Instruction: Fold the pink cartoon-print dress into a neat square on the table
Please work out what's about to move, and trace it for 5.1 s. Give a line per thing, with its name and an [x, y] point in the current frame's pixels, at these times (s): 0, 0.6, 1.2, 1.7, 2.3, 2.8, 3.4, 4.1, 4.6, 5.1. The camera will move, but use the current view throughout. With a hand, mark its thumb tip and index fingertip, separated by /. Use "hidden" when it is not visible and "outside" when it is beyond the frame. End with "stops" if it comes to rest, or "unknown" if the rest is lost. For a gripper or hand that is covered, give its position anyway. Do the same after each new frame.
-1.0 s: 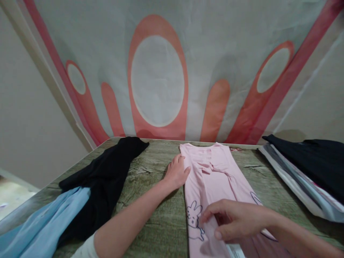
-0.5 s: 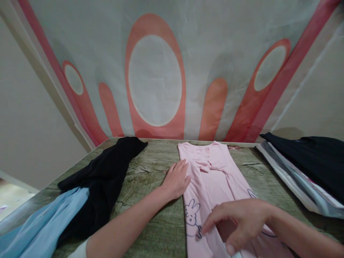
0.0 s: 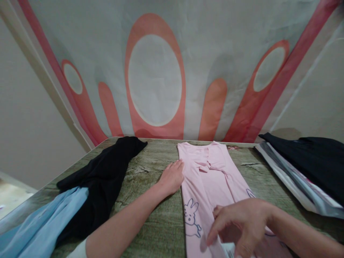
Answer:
pink cartoon-print dress: [218, 197] [218, 197] [215, 194] [215, 196] [209, 193] stops
left hand: [181, 174]/[184, 163] [192, 180]/[191, 166] [191, 157]/[188, 149] [194, 155]/[191, 147] [198, 158]/[195, 149] [199, 158]/[196, 150] [198, 158]/[198, 151] [183, 145]/[185, 142] [187, 144]/[183, 144] [185, 144]/[181, 143]
right hand: outside/[210, 250] [207, 187]/[200, 171] [205, 189]/[198, 172] [205, 188]/[198, 172] [228, 141]/[226, 142] [222, 145]/[224, 146] [213, 148]/[211, 145] [205, 150]/[207, 152] [206, 149]/[205, 147] [206, 148]/[206, 147]

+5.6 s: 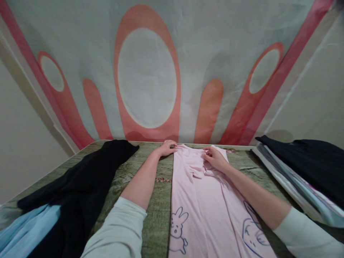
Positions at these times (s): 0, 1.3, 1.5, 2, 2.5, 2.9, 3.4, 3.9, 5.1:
pink cartoon-print dress: [209, 204] [209, 205] [208, 205] [204, 198] [203, 193] [202, 194] [201, 191] [202, 198] [215, 192]
left hand: [177, 150]/[177, 148] [181, 147]/[175, 148] [186, 147]/[185, 144] [200, 162]/[201, 152] [195, 157]/[197, 150] [183, 150]/[185, 150] [185, 160]/[185, 152] [173, 249]/[176, 215] [167, 245]/[176, 236]
right hand: [203, 155]/[203, 151] [203, 154]/[202, 151] [209, 150]/[208, 147] [210, 155]/[209, 149] [202, 171]/[199, 169] [198, 174]/[194, 173] [198, 171]/[194, 172] [200, 173]/[197, 175] [218, 174]/[214, 174]

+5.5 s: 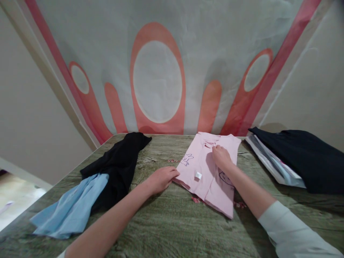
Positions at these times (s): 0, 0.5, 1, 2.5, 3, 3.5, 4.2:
left hand: [173, 180]/[181, 177] [169, 166]/[177, 160] [170, 163]/[174, 161] [172, 167]/[177, 164] [168, 166]/[175, 160] [167, 166]/[170, 166] [166, 166]/[170, 164]
right hand: [217, 152]/[214, 152] [204, 149]/[202, 146] [204, 151]/[199, 148] [202, 151]/[197, 151] [196, 157]/[189, 159] [198, 163]/[187, 166] [184, 175]/[180, 174]

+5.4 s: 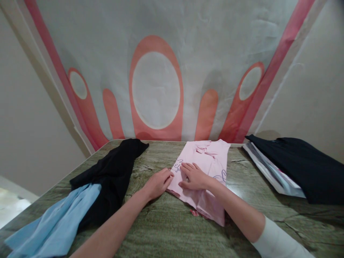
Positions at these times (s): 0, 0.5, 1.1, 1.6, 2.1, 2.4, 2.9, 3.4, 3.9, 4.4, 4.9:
pink cartoon-print dress: [202, 171] [203, 173] [202, 173] [200, 172] [199, 172] [199, 172] [194, 170] stops
left hand: [172, 177]/[175, 179] [181, 196]/[184, 179] [193, 166]/[194, 158] [189, 169]/[186, 159] [208, 175]/[212, 172] [214, 182]/[219, 181] [211, 181]/[212, 172] [202, 179]/[201, 167] [212, 192]/[215, 183] [225, 203]/[229, 201] [228, 204]/[233, 201]
right hand: [180, 185]/[180, 167] [184, 173]/[182, 163] [187, 173]/[186, 161] [218, 180]/[215, 168] [222, 216]/[213, 201] [231, 225]/[220, 214] [235, 214]/[223, 210] [243, 212]/[236, 212] [245, 213]/[238, 210] [245, 212]/[242, 210] [247, 206]/[237, 198]

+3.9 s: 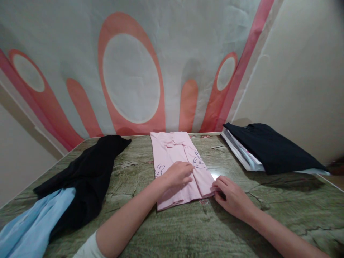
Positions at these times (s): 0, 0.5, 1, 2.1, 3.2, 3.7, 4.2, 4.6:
left hand: [192, 180]/[195, 171] [203, 188]/[207, 185] [205, 187]/[210, 185] [202, 187]/[203, 185] [197, 177]/[197, 174] [197, 177]/[197, 175] stops
right hand: [219, 193]/[214, 191] [219, 192]/[217, 191] [221, 187]/[214, 181] [221, 190]/[210, 185] [199, 153]/[198, 146] [197, 163]/[192, 156] [212, 179]/[207, 167] [222, 185]/[214, 175]

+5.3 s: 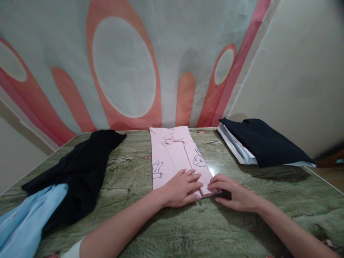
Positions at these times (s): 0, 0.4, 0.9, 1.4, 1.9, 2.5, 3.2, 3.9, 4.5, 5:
pink cartoon-print dress: [176, 160] [176, 159] [175, 161] [176, 164] [178, 179] [180, 179] [181, 176] [179, 174] stops
left hand: [200, 199]/[206, 187] [201, 196]/[209, 189] [173, 185]/[175, 170] [165, 196]/[170, 177] [167, 203]/[168, 179] [160, 147]/[161, 144] [151, 136]/[153, 134] [156, 138]/[153, 139] [157, 141]/[153, 136] [156, 141]/[153, 135]
right hand: [219, 199]/[208, 191] [219, 196]/[217, 198] [192, 172]/[189, 160] [198, 167]/[195, 157] [196, 187]/[193, 170] [191, 139]/[189, 141] [173, 136]/[171, 135] [169, 139]/[171, 140] [168, 133]/[168, 134] [158, 133]/[159, 134]

